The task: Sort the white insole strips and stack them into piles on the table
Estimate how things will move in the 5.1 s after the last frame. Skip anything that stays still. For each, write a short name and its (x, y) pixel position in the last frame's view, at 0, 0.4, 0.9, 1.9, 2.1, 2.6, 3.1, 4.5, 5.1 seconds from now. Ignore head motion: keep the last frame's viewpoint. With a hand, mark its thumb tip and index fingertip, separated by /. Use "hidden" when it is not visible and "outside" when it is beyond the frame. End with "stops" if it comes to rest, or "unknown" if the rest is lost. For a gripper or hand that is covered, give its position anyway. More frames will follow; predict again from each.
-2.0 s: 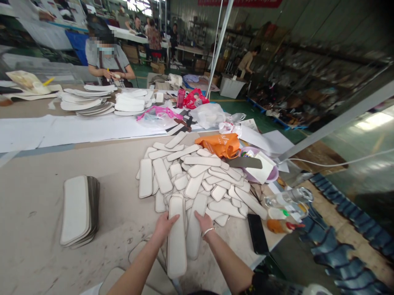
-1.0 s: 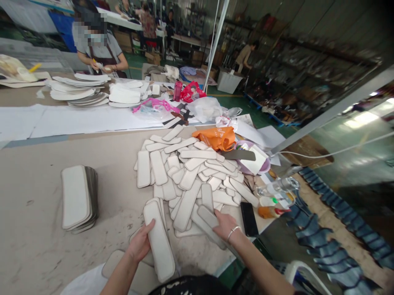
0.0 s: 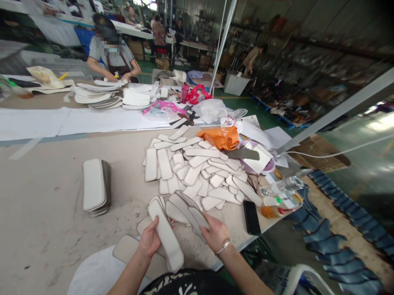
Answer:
stack of white insole strips: (166, 234) (163, 228) (162, 219) (162, 235) (168, 235) (151, 218) (152, 219) (135, 238) (139, 243)
bunch of white insole strips: (190, 215) (184, 225) (185, 224) (180, 224) (180, 232) hidden hidden hidden hidden
small bunch of white insole strips: hidden hidden hidden hidden hidden (186, 201) (186, 201) (173, 193) (174, 216)
left hand: (161, 218)/(166, 215) (156, 218)/(159, 215) (154, 212)/(157, 209) (156, 223)/(162, 221) (161, 221)/(163, 216) (144, 212)/(143, 206) (146, 214)/(145, 206) (127, 234)/(128, 226) (133, 237)/(132, 232)
right hand: (205, 227)/(203, 214) (199, 241)/(193, 225) (191, 236)/(192, 229) (185, 237)/(186, 226) (177, 238)/(175, 230) (197, 212)/(190, 211) (196, 209)/(180, 213) (181, 196)/(180, 191) (186, 222)/(183, 220)

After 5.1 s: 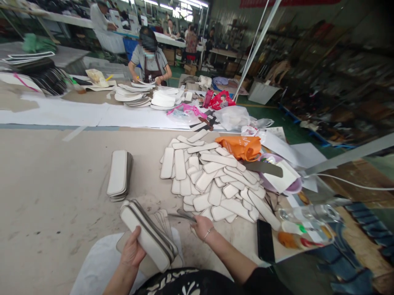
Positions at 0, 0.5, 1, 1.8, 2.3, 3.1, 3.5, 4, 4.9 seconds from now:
stack of white insole strips: (148, 235) (171, 232) (163, 227) (166, 230) (164, 230) (154, 236) (152, 236) (147, 237) (166, 228)
bunch of white insole strips: hidden (239, 208) (239, 208) (235, 222) (240, 236) (199, 229) (183, 238) (182, 235) (176, 215)
left hand: (144, 228)/(143, 223) (171, 223)/(173, 217) (161, 221)/(161, 217) (163, 220)/(165, 217) (162, 222)/(164, 219) (151, 227)/(153, 219) (147, 228)/(148, 223) (141, 230)/(142, 224) (166, 216)/(168, 208)
right hand: (193, 226)/(191, 224) (172, 215)/(172, 209) (238, 211)/(237, 214) (231, 217)/(232, 220) (238, 234)/(240, 229) (214, 240)/(210, 229) (205, 258)/(200, 249) (200, 248)/(196, 240) (173, 214)/(171, 206)

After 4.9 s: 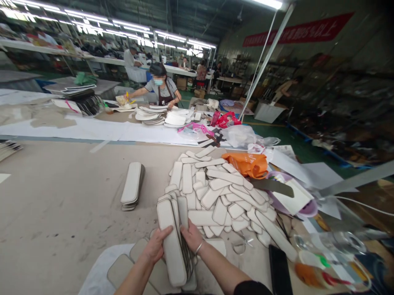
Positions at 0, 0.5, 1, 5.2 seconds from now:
stack of white insole strips: (173, 240) (173, 209) (177, 210) (158, 224)
bunch of white insole strips: hidden hidden (183, 173) (172, 184)
right hand: (180, 225)/(178, 218) (172, 210)/(169, 203) unknown

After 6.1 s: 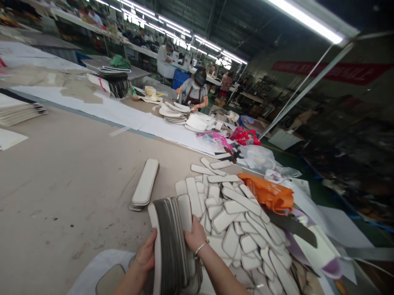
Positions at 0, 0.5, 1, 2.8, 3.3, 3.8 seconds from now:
stack of white insole strips: (168, 247) (185, 256) (178, 248) hidden hidden outside
single white insole strip: hidden (185, 196) (185, 196) (185, 196) (223, 254) hidden
left hand: (160, 228)/(172, 229) (181, 236)/(183, 227) (162, 231)/(171, 219) unknown
right hand: (185, 232)/(186, 218) (189, 244)/(192, 222) (176, 261)/(194, 217) (217, 188)/(208, 182) (219, 200)/(200, 208) (217, 238)/(206, 215)

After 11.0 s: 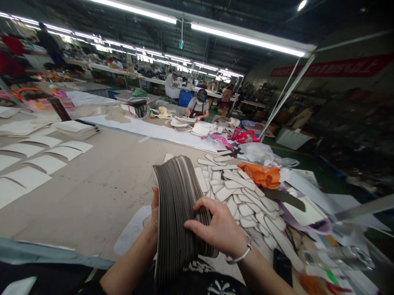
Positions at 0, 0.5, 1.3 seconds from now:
right hand: (189, 222)/(197, 213) (195, 219)/(197, 212) (198, 219)/(199, 212)

